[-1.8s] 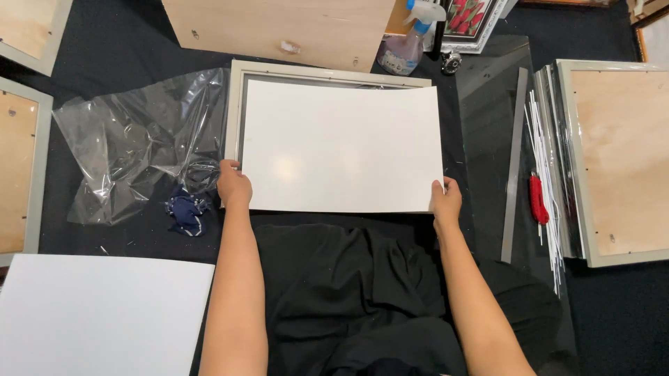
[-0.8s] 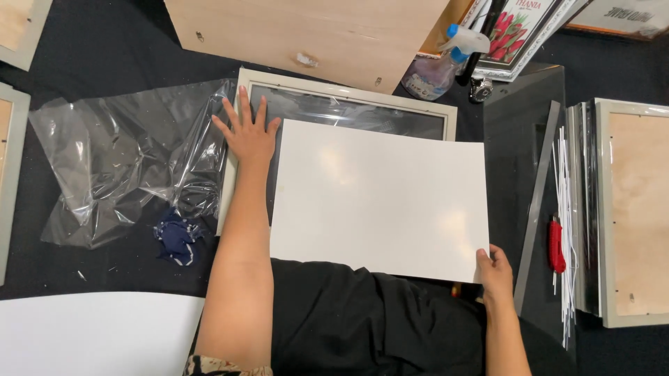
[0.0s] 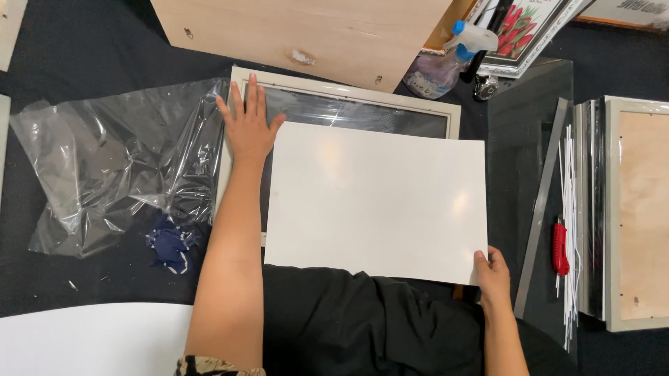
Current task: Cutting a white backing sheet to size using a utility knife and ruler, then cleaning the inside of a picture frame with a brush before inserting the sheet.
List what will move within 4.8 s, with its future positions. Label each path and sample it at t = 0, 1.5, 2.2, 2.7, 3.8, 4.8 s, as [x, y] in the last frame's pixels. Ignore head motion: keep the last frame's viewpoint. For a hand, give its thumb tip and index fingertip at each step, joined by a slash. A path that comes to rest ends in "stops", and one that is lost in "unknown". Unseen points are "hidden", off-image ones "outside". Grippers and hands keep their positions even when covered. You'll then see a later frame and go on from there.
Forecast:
white backing sheet: [377, 203] [379, 203] [377, 202] [375, 200] [379, 198] [418, 195]
left hand: [284, 114]/[257, 84] [162, 154]/[163, 157] [285, 119]/[271, 88] [276, 102]/[263, 73] [166, 240]/[165, 265] [277, 254]/[278, 240]
right hand: [479, 255]/[480, 248] [481, 255]/[483, 249] [481, 256]/[483, 249] [477, 252]/[478, 245] [479, 254]/[488, 247] [536, 235]/[537, 222]

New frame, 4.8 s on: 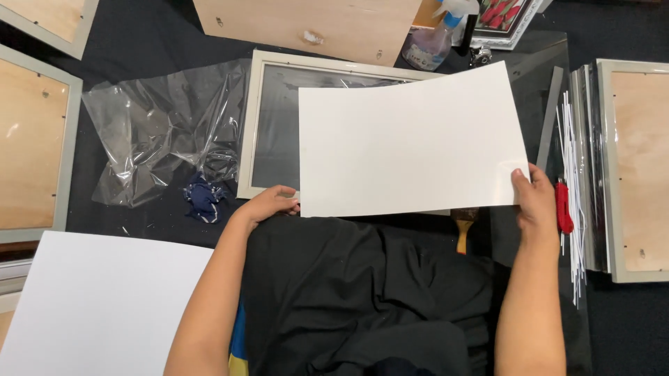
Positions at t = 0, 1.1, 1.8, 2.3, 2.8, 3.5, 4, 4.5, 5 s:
white backing sheet: [410, 146] [354, 141] [350, 143] [350, 142] [349, 142] [362, 146] [368, 160] [361, 126] [359, 154]
left hand: [294, 201]/[294, 194] [254, 184]/[238, 171] [257, 184]/[250, 168] [256, 185]/[251, 168] [254, 187]/[248, 170] [264, 147]/[258, 154] [248, 161]/[249, 140] [315, 147]/[317, 145] [337, 156]/[341, 152]
right hand: [517, 174]/[520, 165] [441, 188]/[449, 182] [437, 191]/[442, 179] [437, 189]/[442, 173] [439, 190]/[443, 178] [453, 181]/[452, 184] [482, 201]/[488, 183] [400, 183]/[397, 176] [389, 199]/[392, 193]

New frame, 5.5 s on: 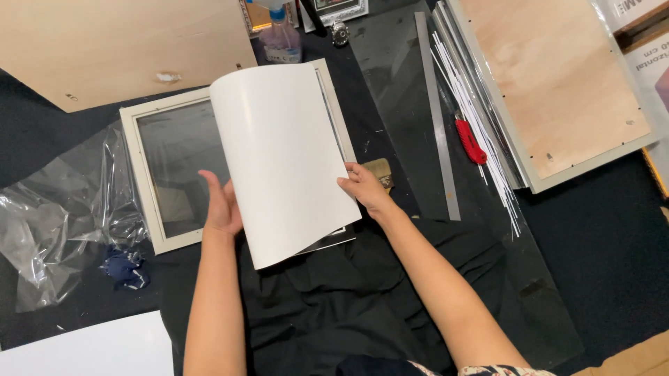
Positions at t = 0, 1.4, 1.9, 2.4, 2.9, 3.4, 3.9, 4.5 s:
white backing sheet: [284, 162] [386, 152] [388, 127] [383, 120] [378, 120] stops
left hand: [196, 175]/[248, 165] [329, 145]/[338, 125] [367, 148]/[344, 106] [396, 124]/[397, 88] [408, 141]/[409, 107] [413, 140]/[414, 108] [413, 144]/[416, 104] [415, 145]/[414, 101]
right hand: [337, 181]/[339, 168] [442, 147]/[439, 137] [427, 132]/[437, 116] [415, 115]/[422, 104] [421, 109]/[414, 100] [416, 106]/[410, 98] [426, 158]/[420, 147] [426, 157]/[420, 143]

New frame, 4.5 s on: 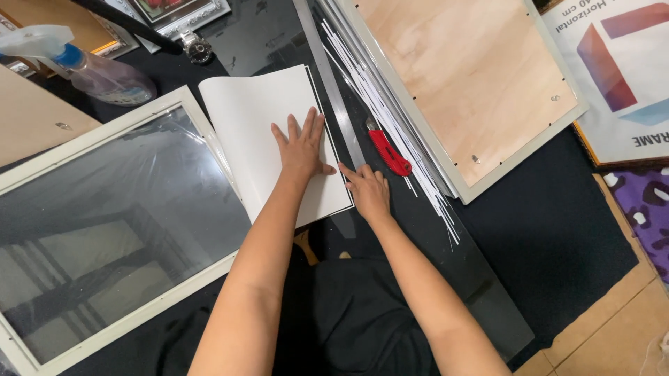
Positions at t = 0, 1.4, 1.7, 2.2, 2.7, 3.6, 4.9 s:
long metal ruler: [332, 92] [322, 112] [323, 119] [323, 117] [324, 118] [330, 125] [329, 125]
left hand: [332, 172]/[320, 116] [328, 172]/[315, 122] [318, 161]/[316, 124] stops
right hand: [348, 184]/[339, 167] [362, 182]/[360, 172] [344, 197]/[355, 183] [344, 200]/[347, 188] [346, 208]/[347, 191] [355, 227]/[369, 218] [354, 228]/[368, 219]

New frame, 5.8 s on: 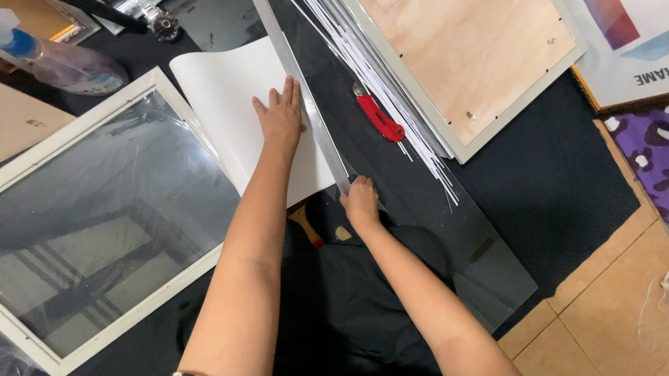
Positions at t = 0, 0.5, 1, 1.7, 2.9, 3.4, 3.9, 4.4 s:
red utility knife: [378, 116] [378, 116] [378, 116] [378, 116] [364, 103] [330, 83] [297, 44] [289, 50]
left hand: [302, 129]/[296, 83] [302, 129]/[296, 83] [303, 129]/[296, 83] [302, 129]/[296, 84] [305, 118]/[291, 77] [305, 119]/[291, 74] [308, 122]/[292, 72] [305, 116]/[292, 71]
right hand: [345, 195]/[358, 186] [345, 195]/[358, 185] [346, 195]/[360, 184] [346, 196]/[360, 184] [364, 115]/[377, 94] [331, 61]/[330, 66] [298, 54]/[300, 36] [290, 68]/[293, 38]

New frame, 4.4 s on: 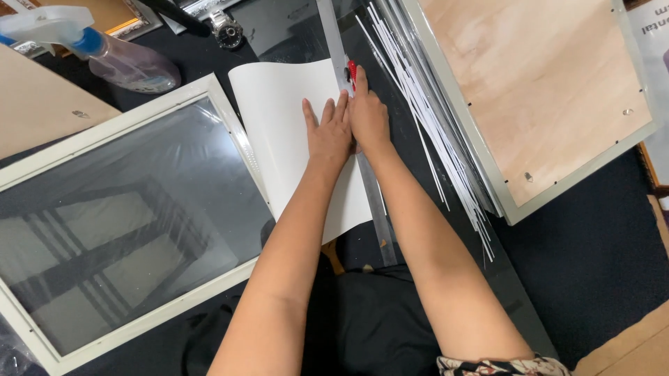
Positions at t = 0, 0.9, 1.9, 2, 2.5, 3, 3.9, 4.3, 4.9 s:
red utility knife: [353, 77] [363, 117] [359, 105] [361, 113] [364, 130] [372, 161] [368, 127] [368, 127] [367, 135]
right hand: [351, 98]/[362, 67] [367, 134]/[369, 108] [364, 121]/[363, 95] [366, 131]/[366, 105] [368, 149]/[370, 122] [376, 180]/[377, 153] [369, 141]/[372, 117] [369, 143]/[371, 119] [369, 154]/[371, 127]

